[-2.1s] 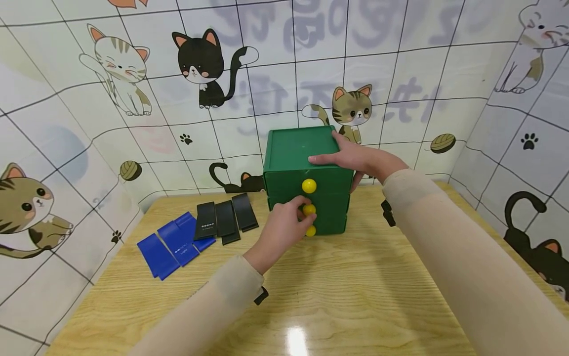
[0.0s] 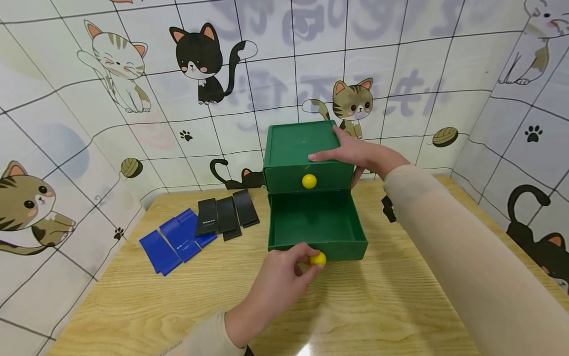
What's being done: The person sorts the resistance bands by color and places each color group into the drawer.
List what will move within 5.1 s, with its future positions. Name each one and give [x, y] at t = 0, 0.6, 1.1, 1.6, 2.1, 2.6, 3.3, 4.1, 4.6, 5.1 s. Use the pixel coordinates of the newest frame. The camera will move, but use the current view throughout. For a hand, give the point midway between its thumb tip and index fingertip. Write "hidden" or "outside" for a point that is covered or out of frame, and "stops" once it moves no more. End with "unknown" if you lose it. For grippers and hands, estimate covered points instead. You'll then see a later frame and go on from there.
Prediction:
blue resistance band: [160, 252] [160, 252] [160, 252] [160, 252] [160, 252] [160, 252] [162, 250] [151, 235] [156, 208] [178, 205]
left hand: [326, 264] [326, 267] [305, 253] [229, 195] [204, 194] [161, 222] [147, 238] [139, 217] [145, 191] [170, 184]

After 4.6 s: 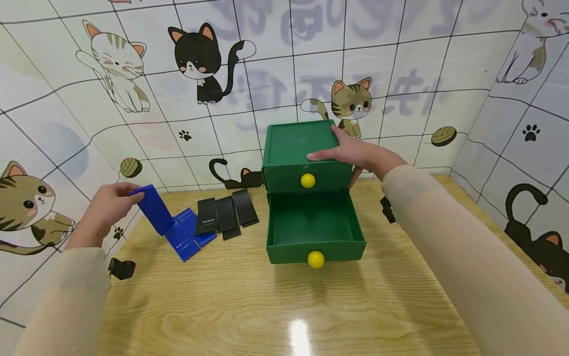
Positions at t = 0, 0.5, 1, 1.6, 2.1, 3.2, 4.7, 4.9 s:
blue resistance band: [155, 209] [177, 205] [191, 203] [206, 203] [226, 213] [245, 247] [283, 229] [283, 229]
left hand: [145, 191] [169, 183] [186, 181] [204, 182] [225, 191] [249, 226] [285, 202] [284, 204]

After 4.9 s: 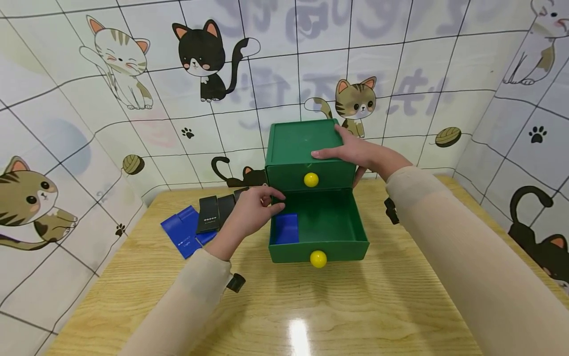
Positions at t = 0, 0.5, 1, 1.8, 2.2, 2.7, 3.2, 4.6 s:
left hand: [287, 203] [264, 197] [292, 215] [292, 205] [275, 196] [195, 181] [170, 211] [170, 213]

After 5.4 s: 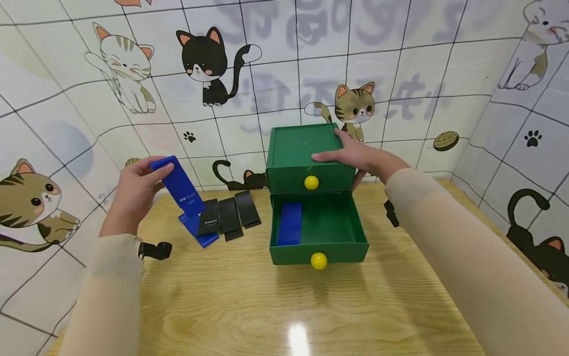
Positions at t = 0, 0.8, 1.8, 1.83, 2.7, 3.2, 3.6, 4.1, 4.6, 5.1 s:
blue resistance band: [180, 186] [257, 194] [316, 232] [316, 232] [314, 229] [314, 224] stops
left hand: [176, 163] [261, 158] [327, 194] [326, 195] [317, 197] [318, 206] [312, 203] [289, 192] [239, 184] [200, 190]

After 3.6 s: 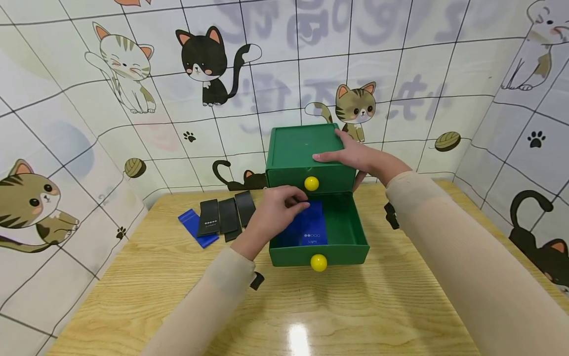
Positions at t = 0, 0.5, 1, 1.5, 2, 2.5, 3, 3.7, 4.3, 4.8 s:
blue resistance band: [195, 227] [195, 227] [195, 227] [195, 227] [195, 227] [203, 228] [199, 219] [190, 197] [219, 191] [237, 196]
left hand: [312, 204] [289, 193] [238, 184] [200, 190] [187, 206] [190, 218] [179, 202] [167, 170] [210, 162] [237, 165]

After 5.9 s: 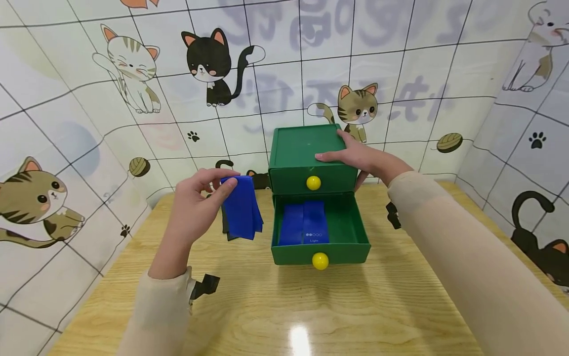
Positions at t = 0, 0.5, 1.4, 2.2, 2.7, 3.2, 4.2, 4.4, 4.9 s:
blue resistance band: [242, 208] [250, 217] [343, 224] [346, 228] [345, 222] stops
left hand: [239, 179] [247, 180] [346, 186] [349, 195] [349, 200] [349, 205] [343, 225] [337, 255] [327, 266]

